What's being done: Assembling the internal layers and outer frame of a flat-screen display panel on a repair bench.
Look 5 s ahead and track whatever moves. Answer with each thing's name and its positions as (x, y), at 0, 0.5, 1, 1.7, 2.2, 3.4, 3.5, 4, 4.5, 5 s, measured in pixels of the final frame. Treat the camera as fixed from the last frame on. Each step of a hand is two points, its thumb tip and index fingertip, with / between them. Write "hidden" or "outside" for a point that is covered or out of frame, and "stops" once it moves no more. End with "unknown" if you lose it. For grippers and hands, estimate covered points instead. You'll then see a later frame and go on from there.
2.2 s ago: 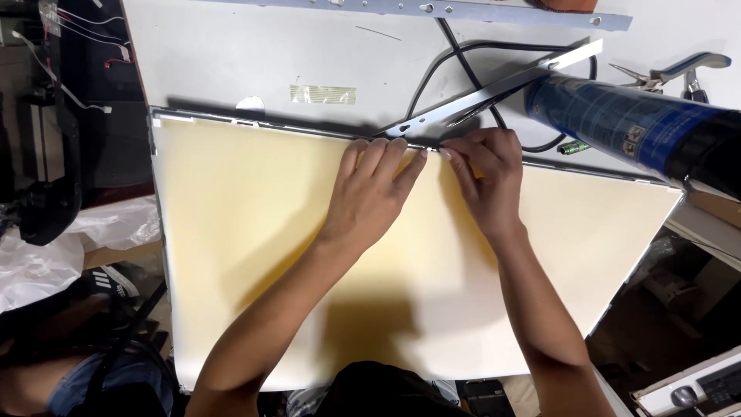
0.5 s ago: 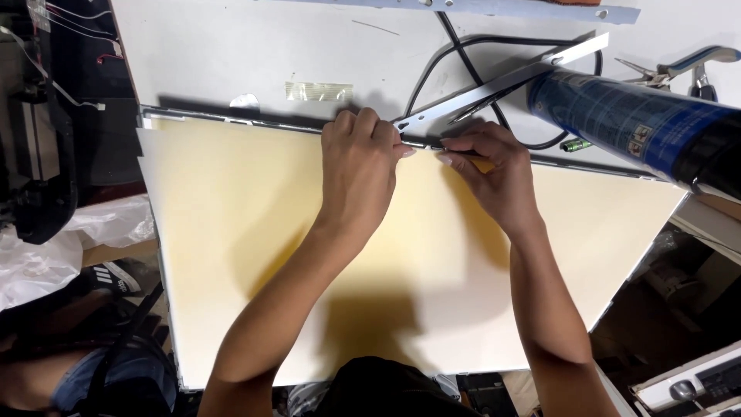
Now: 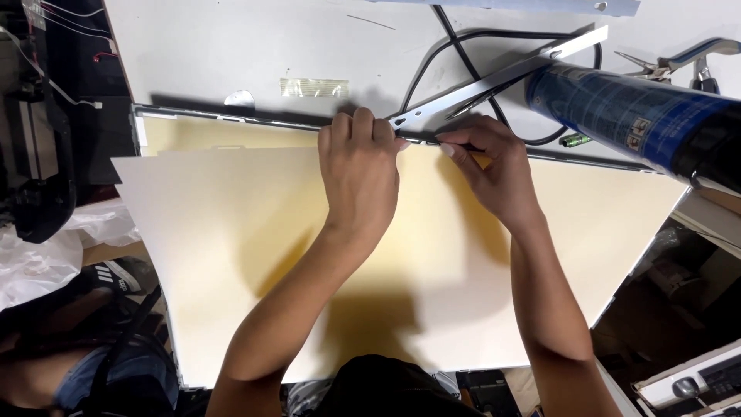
display panel with cream diffuser sheet: (399, 258) (394, 252) (397, 254) (371, 272) (346, 274) (338, 258) stops
left hand: (396, 139)/(382, 136) (411, 166)/(426, 151) (391, 168)/(402, 148) (222, 134)/(197, 114) (188, 131)/(136, 113) (194, 143)/(190, 128) (194, 142)/(193, 129) (200, 156)/(189, 144) (187, 127)/(190, 127) (183, 123)/(165, 112)
right hand: (437, 143)/(435, 139) (443, 140)/(440, 136) (419, 155)/(417, 136) (264, 163)/(245, 122) (260, 153)/(245, 115) (266, 156)/(260, 125) (265, 158)/(257, 129) (266, 169)/(254, 147) (268, 155)/(259, 127) (259, 154)/(243, 124)

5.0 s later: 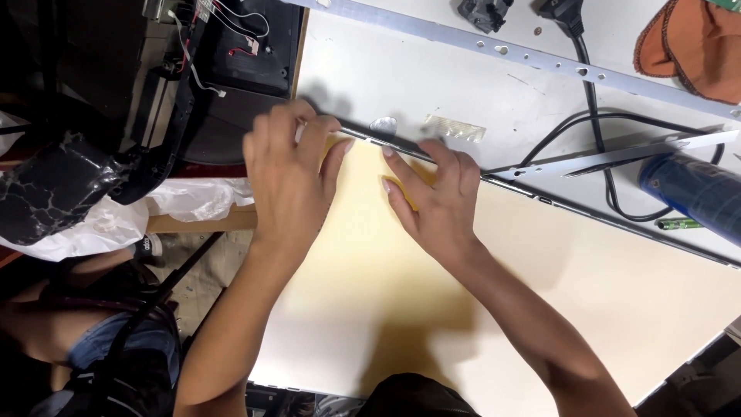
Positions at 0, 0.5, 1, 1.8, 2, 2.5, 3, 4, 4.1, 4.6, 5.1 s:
display panel with cream diffuser sheet: (454, 290) (456, 305) (444, 308) (359, 339) (369, 337) (479, 319) (505, 323) (599, 343) (608, 343) (633, 335) (636, 326)
left hand: (344, 141)/(336, 129) (301, 235)/(256, 214) (287, 296)/(276, 286) (252, 333)/(240, 326) (265, 333)/(248, 323) (275, 286)/(255, 267) (521, 294)/(536, 270) (668, 297)/(689, 276) (690, 296)/(710, 275) (715, 288)/(720, 264) (704, 282)/(729, 270)
right hand: (388, 179)/(385, 150) (386, 200)/(388, 157) (336, 253)/(324, 217) (266, 291)/(254, 275) (281, 309)/(255, 297) (386, 262)/(383, 227) (608, 276)/(650, 257) (736, 295)/outside (737, 291)/outside (728, 281)/outside outside

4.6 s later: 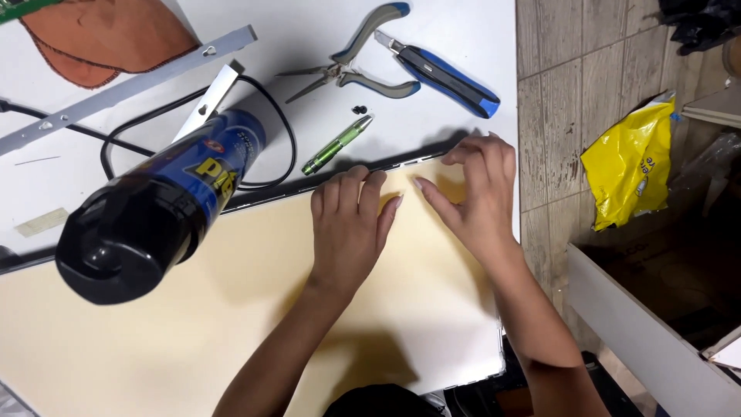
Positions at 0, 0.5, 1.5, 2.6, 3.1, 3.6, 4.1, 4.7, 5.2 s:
display panel with cream diffuser sheet: (272, 319) (266, 310) (307, 307) (317, 312) (266, 356) (256, 333) (254, 307) (227, 343) (235, 343)
left hand: (398, 200)/(380, 175) (394, 197)/(392, 176) (422, 161)/(409, 159) (340, 322)/(331, 294) outside outside outside outside outside
right hand: (418, 180)/(445, 159) (425, 181)/(441, 165) (507, 256)/(499, 244) (536, 345)/(509, 336) (476, 376)/(469, 361) (494, 362)/(478, 369) (397, 372)/(394, 368) (351, 413)/(354, 409) outside/(391, 413)

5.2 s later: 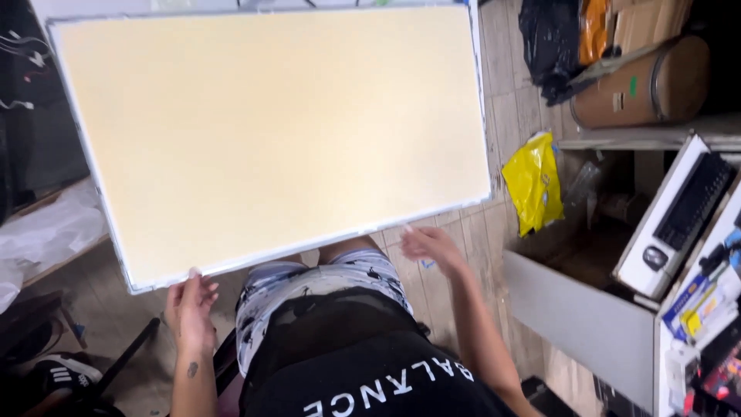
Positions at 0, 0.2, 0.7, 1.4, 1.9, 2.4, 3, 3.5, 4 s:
display panel with cream diffuser sheet: (289, 133) (293, 134) (299, 124) (238, 78) stops
left hand: (195, 272)/(195, 281) (140, 291)/(129, 303) (126, 237)/(94, 235) outside outside outside (49, 27)/(29, 23) (47, 22)/(52, 24) (44, 10)/(52, 10)
right hand: (407, 228)/(402, 241) (481, 186)/(478, 197) (314, 126)/(315, 92) outside outside outside (74, 19)/(57, 7) (74, 18)/(60, 9) (81, 23)/(75, 14)

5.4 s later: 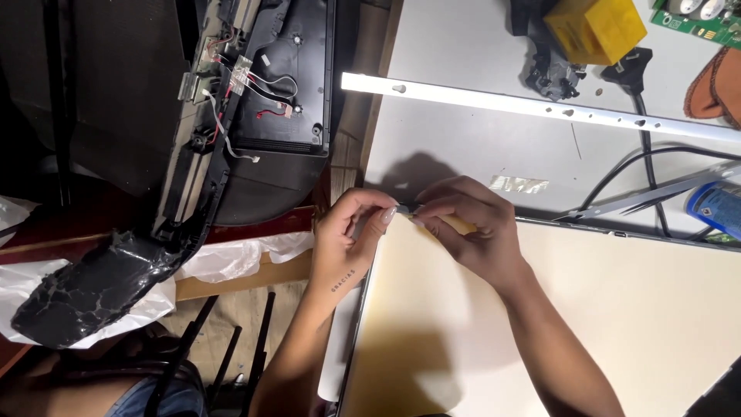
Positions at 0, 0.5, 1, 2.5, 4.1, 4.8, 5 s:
dark L-shaped corner clip: (402, 210) (401, 205) (407, 208) (387, 209) (410, 202) (393, 197) (393, 197)
left hand: (390, 207)/(394, 201) (385, 202)/(390, 190) (401, 207)/(403, 197) (382, 227)/(389, 204) (403, 202)/(400, 203) unknown
right hand: (420, 214)/(416, 212) (416, 208)/(420, 200) (412, 216)/(408, 202) (406, 210)/(408, 200) (416, 206)/(411, 195) (511, 325)/(494, 318) (510, 343)/(489, 334)

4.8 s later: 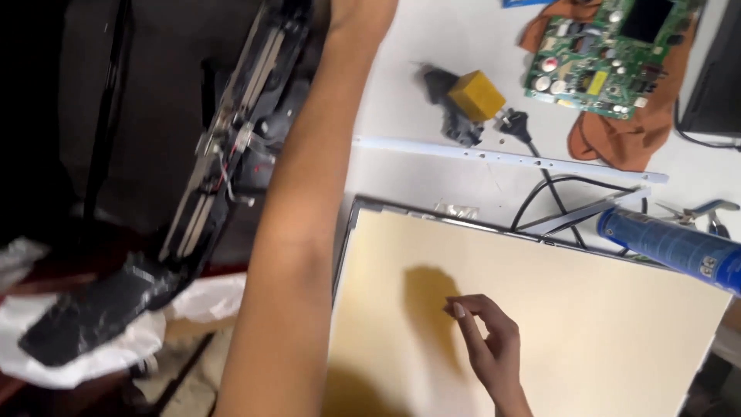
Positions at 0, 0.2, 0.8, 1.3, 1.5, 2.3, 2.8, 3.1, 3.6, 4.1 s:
right hand: (457, 308)/(446, 307) (459, 325)/(445, 324) outside outside outside outside outside outside outside outside

